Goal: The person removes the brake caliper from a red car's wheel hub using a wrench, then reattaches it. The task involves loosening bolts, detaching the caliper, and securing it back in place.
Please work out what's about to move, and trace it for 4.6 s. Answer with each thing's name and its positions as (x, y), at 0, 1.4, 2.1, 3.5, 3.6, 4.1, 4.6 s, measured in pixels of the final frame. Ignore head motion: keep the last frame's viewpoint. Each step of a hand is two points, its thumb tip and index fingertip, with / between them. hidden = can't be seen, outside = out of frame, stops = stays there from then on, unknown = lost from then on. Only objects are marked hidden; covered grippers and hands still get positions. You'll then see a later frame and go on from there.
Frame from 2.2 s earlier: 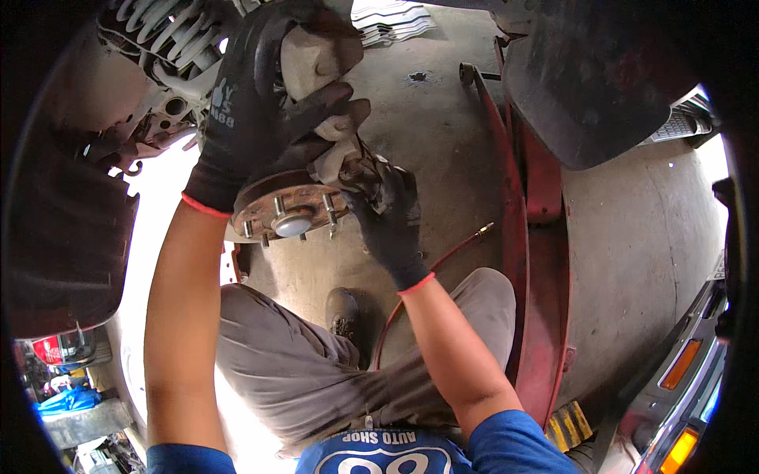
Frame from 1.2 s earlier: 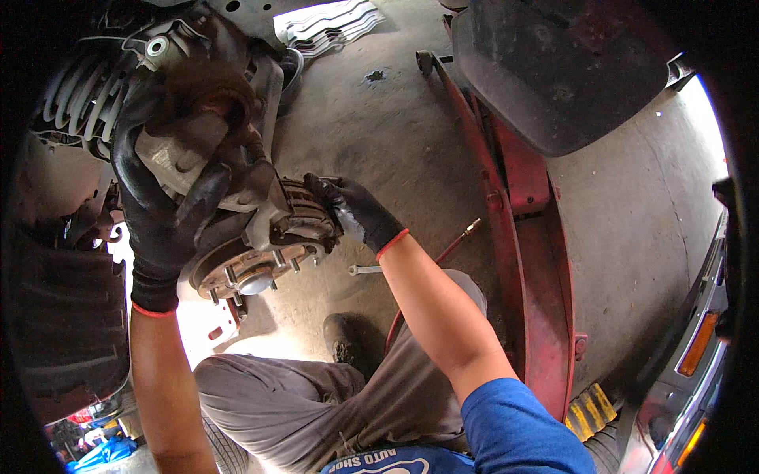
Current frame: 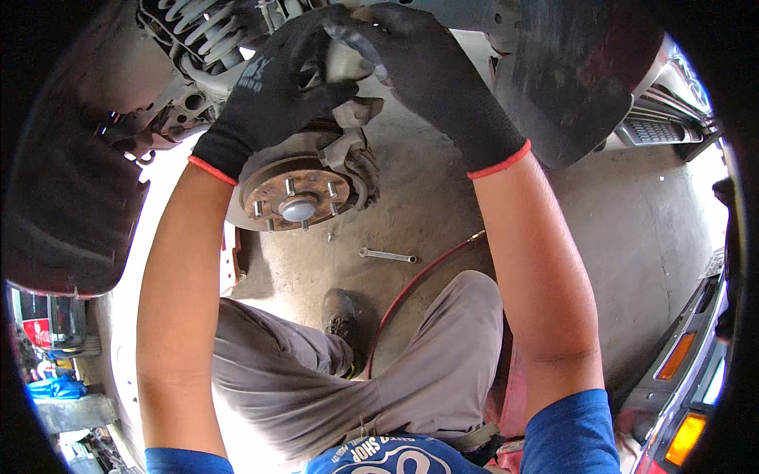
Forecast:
grey metal brake caliper: (344, 69) (394, 124) (398, 124) (397, 104) (389, 85) (400, 127) (402, 105)
left hand: (337, 89)/(327, 22) (260, 113)/(247, 123) (260, 117)/(246, 128) (255, 114)/(246, 119) (250, 115)/(244, 114) (255, 114)/(247, 125) (255, 113)/(247, 122)
right hand: (344, 35)/(339, 24) (436, 125)/(431, 116) (438, 118)/(436, 109) (438, 92)/(435, 79) (419, 66)/(416, 45) (447, 119)/(440, 115) (446, 88)/(444, 83)

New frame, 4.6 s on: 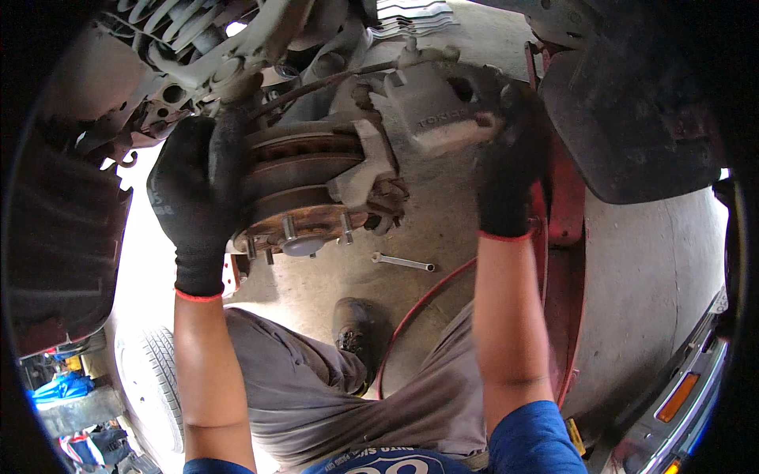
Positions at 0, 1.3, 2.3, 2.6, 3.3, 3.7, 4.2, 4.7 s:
grey metal brake caliper: (441, 104) (425, 121) (449, 117) (438, 128) (436, 123) (444, 125) (437, 122) (437, 128)
rusty wheel hub with brake rotor: (299, 207) (287, 223) (294, 230) (289, 234) (288, 233) (292, 231) (296, 222) (292, 231)
left hand: (230, 124)/(222, 134) (254, 105)/(231, 117) (259, 110)/(241, 102) (257, 120)/(240, 116) (253, 113)/(239, 111) (251, 129)/(234, 120) (249, 116)/(236, 123) (257, 116)/(241, 112)
right hand: (504, 90)/(498, 81) (396, 205)/(413, 175) (424, 201)/(423, 177) (418, 207)/(427, 176) (406, 199)/(414, 171) (424, 213)/(423, 186) (417, 181)/(403, 164) (403, 196)/(423, 167)

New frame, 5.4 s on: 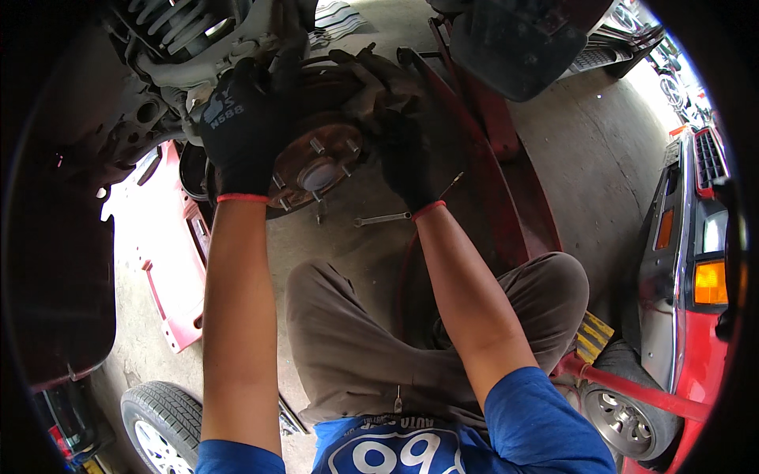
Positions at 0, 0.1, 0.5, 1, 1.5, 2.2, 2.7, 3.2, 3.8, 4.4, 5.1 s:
rusty wheel hub with brake rotor: (313, 156) (312, 152) (315, 150) (314, 156) (313, 157) (313, 155) (313, 152) (274, 154) (305, 119) (307, 118) (298, 121)
left hand: (297, 62)/(262, 67) (298, 63)/(264, 66) (289, 66)/(261, 82) (279, 83)/(256, 69) (288, 63)/(259, 67) (292, 65)/(262, 74) (287, 72)/(258, 74) (314, 67)/(307, 60) (343, 61)/(310, 57) (344, 77)/(309, 61) (337, 78)/(305, 63)
right hand: (372, 138)/(376, 115) (377, 139)/(380, 118) (385, 134)/(372, 124) (387, 133)/(378, 121) (368, 136)/(375, 109) (403, 137)/(395, 121) (388, 127)/(372, 118) (418, 118)/(417, 97) (360, 120)/(360, 98) (347, 137)/(345, 117) (349, 150)/(343, 131)

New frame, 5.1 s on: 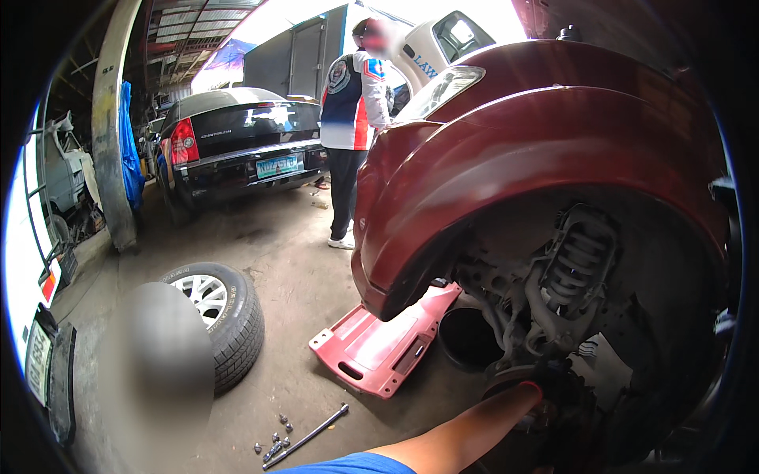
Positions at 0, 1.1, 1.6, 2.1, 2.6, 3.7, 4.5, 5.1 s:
grey metal brake caliper: hidden (561, 403) (564, 406) (573, 407) (579, 404) (567, 404) (577, 406) (578, 407)
rusty wheel hub with brake rotor: (540, 385) (536, 406) stops
left hand: (570, 386)/(567, 366) (550, 366)/(547, 358) (550, 360)/(544, 355) (557, 368)/(553, 360) (564, 372)/(561, 361) (555, 365)/(552, 356) (557, 368)/(554, 361) (560, 371)/(555, 360)
right hand: (537, 418)/(542, 408) (539, 418)/(536, 407) (550, 418)/(546, 408) (545, 426)/(557, 423) (548, 424)/(562, 410) (541, 421)/(538, 412) (544, 422)/(560, 416) (554, 425)/(559, 414)

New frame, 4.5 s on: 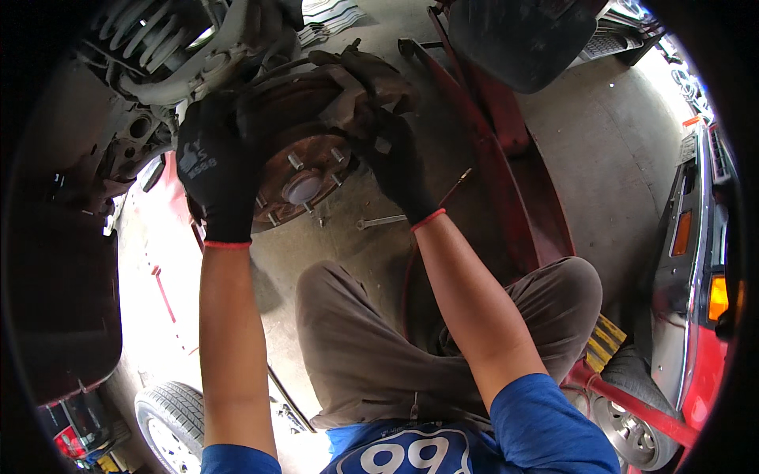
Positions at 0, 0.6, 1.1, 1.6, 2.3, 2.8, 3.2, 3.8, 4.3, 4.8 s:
grey metal brake caliper: (379, 81) (382, 80) (372, 94) (368, 92) (383, 76) (376, 74) (384, 79) (373, 90) (378, 82) (382, 81)
left hand: (245, 103)/(232, 102) (259, 97)/(237, 98) (243, 126)/(227, 115) (239, 134)/(220, 120) (263, 92)/(240, 96) (262, 87)/(251, 90) (252, 105)/(236, 104) (241, 105)/(224, 101) (247, 100)/(235, 100) (255, 92)/(235, 96)
right hand: (360, 142)/(372, 113) (379, 132)/(369, 112) (374, 135)/(360, 130) (375, 130)/(355, 127) (371, 142)/(378, 116) (379, 132)/(364, 109) (405, 136)/(392, 118) (371, 132)/(358, 123) (360, 139)/(368, 113) (377, 133)/(356, 106)

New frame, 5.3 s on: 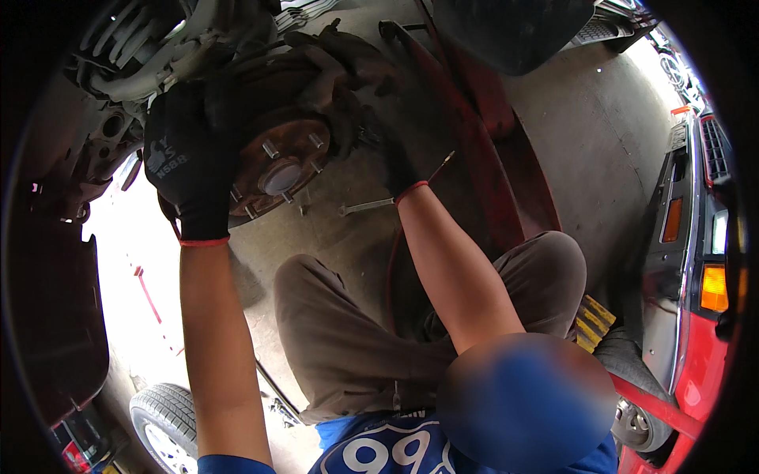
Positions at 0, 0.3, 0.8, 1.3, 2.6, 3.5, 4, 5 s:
silver combination wrench: (368, 206) (368, 206) (368, 206) (368, 206) (368, 206) (368, 206) (366, 208) (393, 114)
left hand: (220, 85)/(205, 88) (217, 87)/(201, 93) (221, 86)/(206, 90) (225, 78)/(207, 78) (211, 89)/(199, 87) (219, 86)/(206, 84) (200, 94)/(182, 91) (174, 122)/(167, 124)
right hand: (371, 119)/(354, 111) (354, 108)/(340, 108) (364, 110)/(346, 103) (348, 118)/(350, 100) (360, 112)/(344, 109) (363, 119)/(351, 102) (389, 211)/(387, 206) (427, 123)/(419, 109)

